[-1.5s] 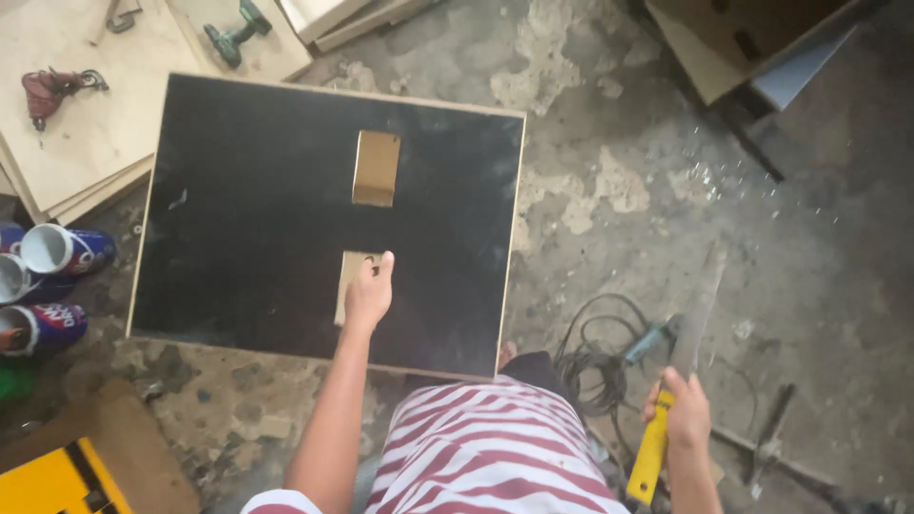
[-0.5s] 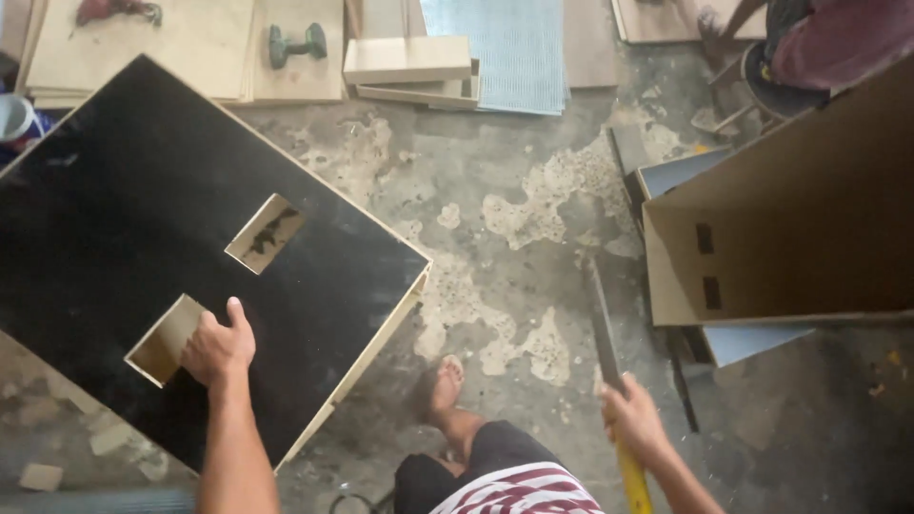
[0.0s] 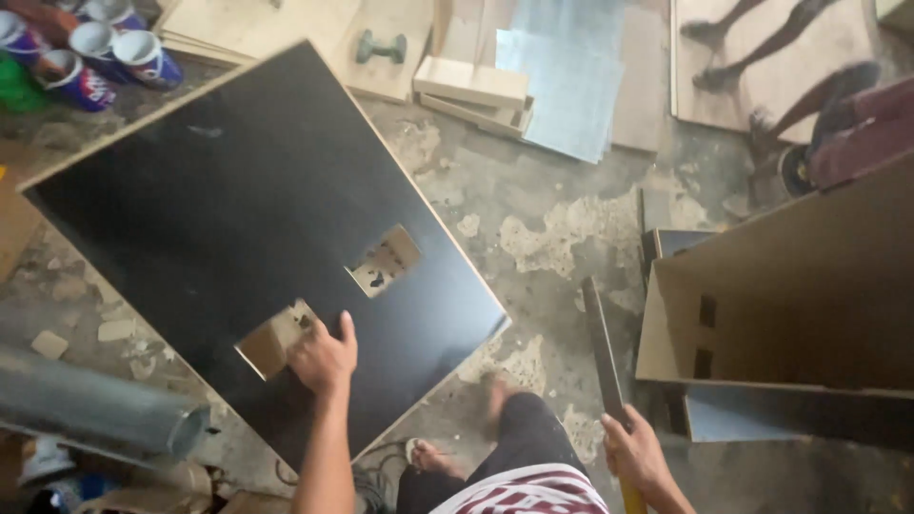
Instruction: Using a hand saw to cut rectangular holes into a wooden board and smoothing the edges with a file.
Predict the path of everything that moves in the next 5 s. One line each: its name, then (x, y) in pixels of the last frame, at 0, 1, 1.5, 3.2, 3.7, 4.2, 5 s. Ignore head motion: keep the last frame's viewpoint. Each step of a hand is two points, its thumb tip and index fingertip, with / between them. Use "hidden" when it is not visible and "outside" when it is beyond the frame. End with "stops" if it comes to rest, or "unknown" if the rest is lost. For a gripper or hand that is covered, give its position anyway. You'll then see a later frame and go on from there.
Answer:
black laminated wooden box with two rectangular cutouts: (264, 250) (380, 370) (399, 376) (481, 389) stops
metal file with yellow handle: (613, 407) (667, 330) (663, 353) (727, 327) outside outside outside
left hand: (342, 313)/(323, 334) outside/(410, 470) outside unknown
right hand: (603, 416)/(605, 424) (665, 343)/(668, 350) (663, 368)/(660, 370) (721, 337)/(717, 332) outside outside outside

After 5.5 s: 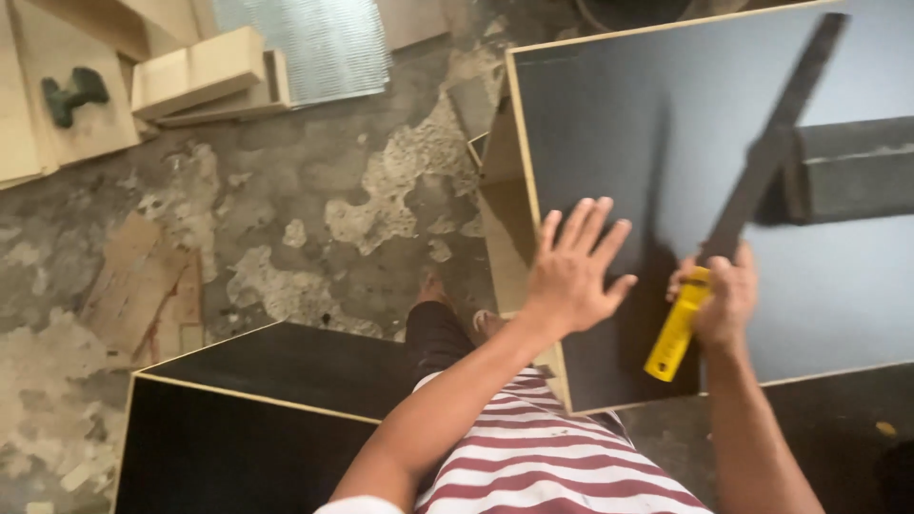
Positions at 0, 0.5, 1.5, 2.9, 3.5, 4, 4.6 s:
metal file with yellow handle: (743, 207) (736, 230) (768, 298) (690, 306) (605, 318) hidden hidden
dark gray sanding block: (854, 171) (854, 171) (854, 171) (572, 164) (367, 333) (260, 412) (152, 330)
left hand: (633, 280)/(626, 223) (607, 305)/(625, 242) (780, 207)/(752, 136) (529, 155)/(543, 143) (380, 293)/(406, 312) (294, 402)/(305, 391) (198, 330)/(222, 309)
right hand: (714, 259)/(709, 249) (735, 248)/(718, 253) (765, 297)/(744, 291) (631, 300)/(654, 325) (314, 413)/(342, 424) (162, 478)/(201, 473) (49, 369)/(59, 363)

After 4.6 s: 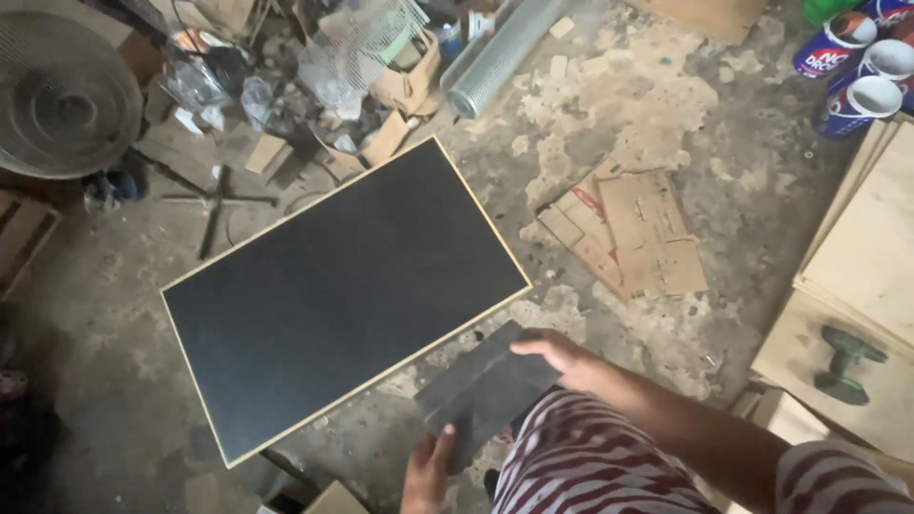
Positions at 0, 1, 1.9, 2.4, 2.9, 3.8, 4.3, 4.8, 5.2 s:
dark gray sanding block: (486, 393) (737, 154) outside outside hidden hidden hidden hidden hidden
left hand: (448, 428)/(452, 447) (523, 339)/(515, 350) (407, 167)/(402, 170) unknown
right hand: (508, 345)/(509, 348) (766, 177)/(754, 170) outside outside outside (505, 73)/(504, 75) (439, 158)/(451, 151) (478, 238)/(478, 234) (530, 288)/(532, 278)

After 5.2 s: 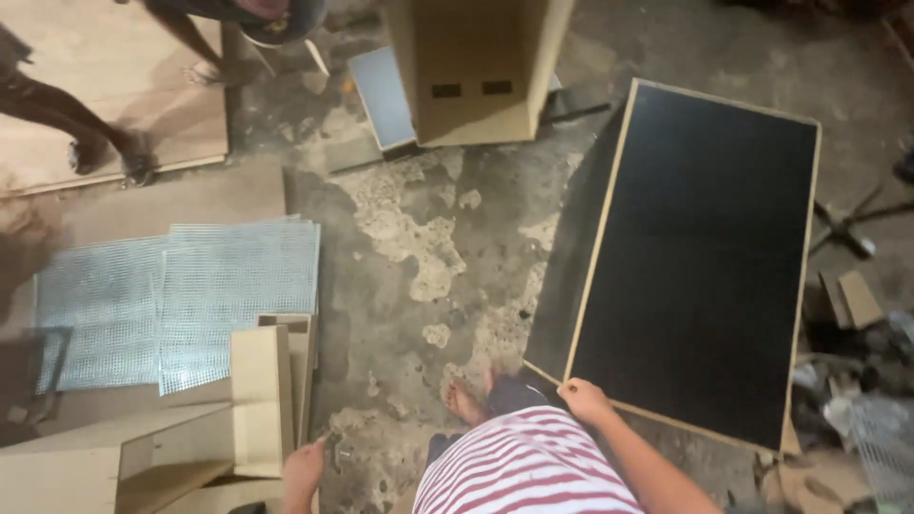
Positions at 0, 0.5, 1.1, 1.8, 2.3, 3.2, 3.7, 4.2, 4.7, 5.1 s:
left hand: (324, 442)/(329, 454) (371, 363)/(376, 366) (355, 102)/(354, 110) outside outside outside outside outside outside outside
right hand: (561, 388)/(565, 398) (606, 155)/(599, 160) outside outside outside outside outside outside outside outside

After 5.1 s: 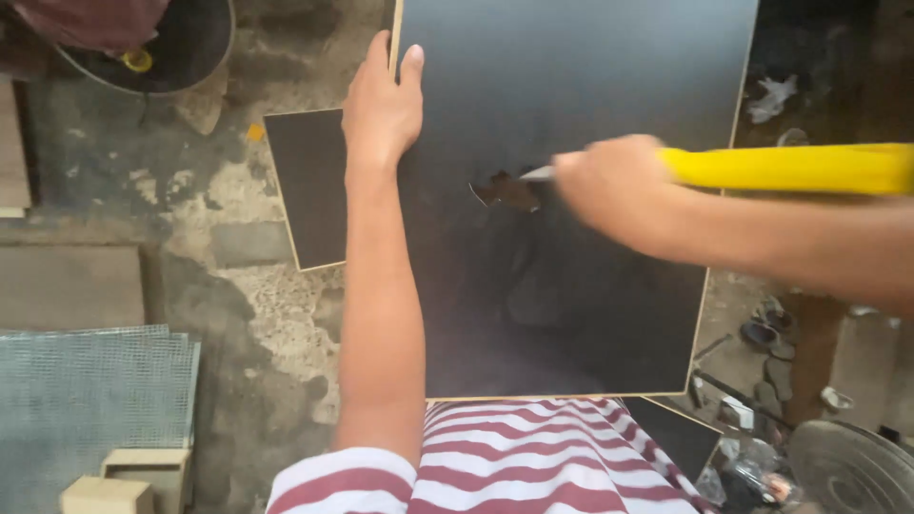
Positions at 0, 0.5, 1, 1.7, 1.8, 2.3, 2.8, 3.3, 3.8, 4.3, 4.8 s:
metal file with yellow handle: (650, 168) (683, 183) (661, 180) (678, 140) (672, 169) (692, 170) (656, 212) (659, 186) (661, 174) (672, 223) (657, 241)
right hand: (598, 174)/(596, 188) (636, 186)/(635, 186) (625, 176)/(623, 173) (642, 160)/(639, 159) (635, 172)/(631, 175) (627, 180)/(640, 173) (612, 206)/(608, 207) (624, 180)/(620, 183) (619, 177)/(617, 181) (610, 215)/(621, 187) (615, 243)/(615, 243)

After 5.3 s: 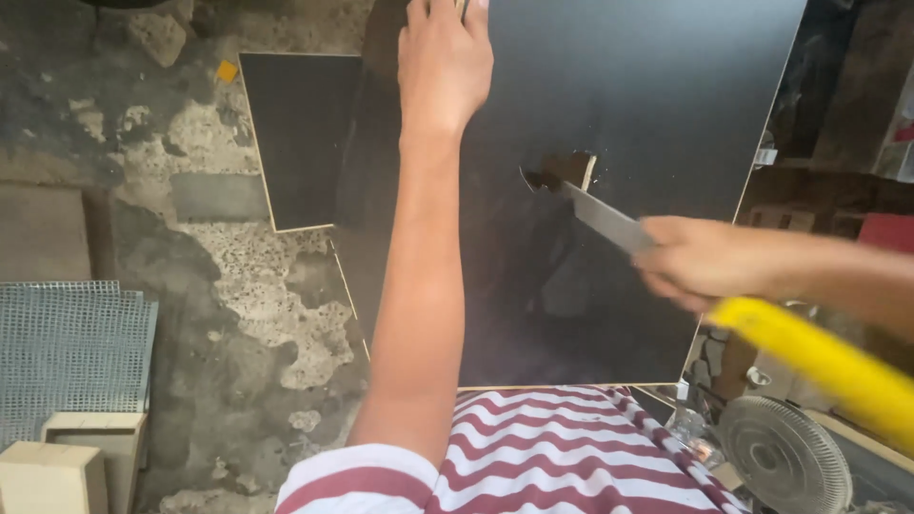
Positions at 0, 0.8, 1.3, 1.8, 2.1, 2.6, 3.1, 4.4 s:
metal file with yellow handle: (693, 283) (680, 274) (689, 276) (670, 276) (575, 251) (639, 295) (597, 277) (604, 285)
right hand: (641, 260)/(662, 283) (633, 262)/(635, 261) (627, 252)/(645, 277) (603, 258)/(611, 263) (526, 221)/(536, 216) (576, 252)/(598, 276) (542, 219)/(561, 254) (549, 223)/(576, 272)

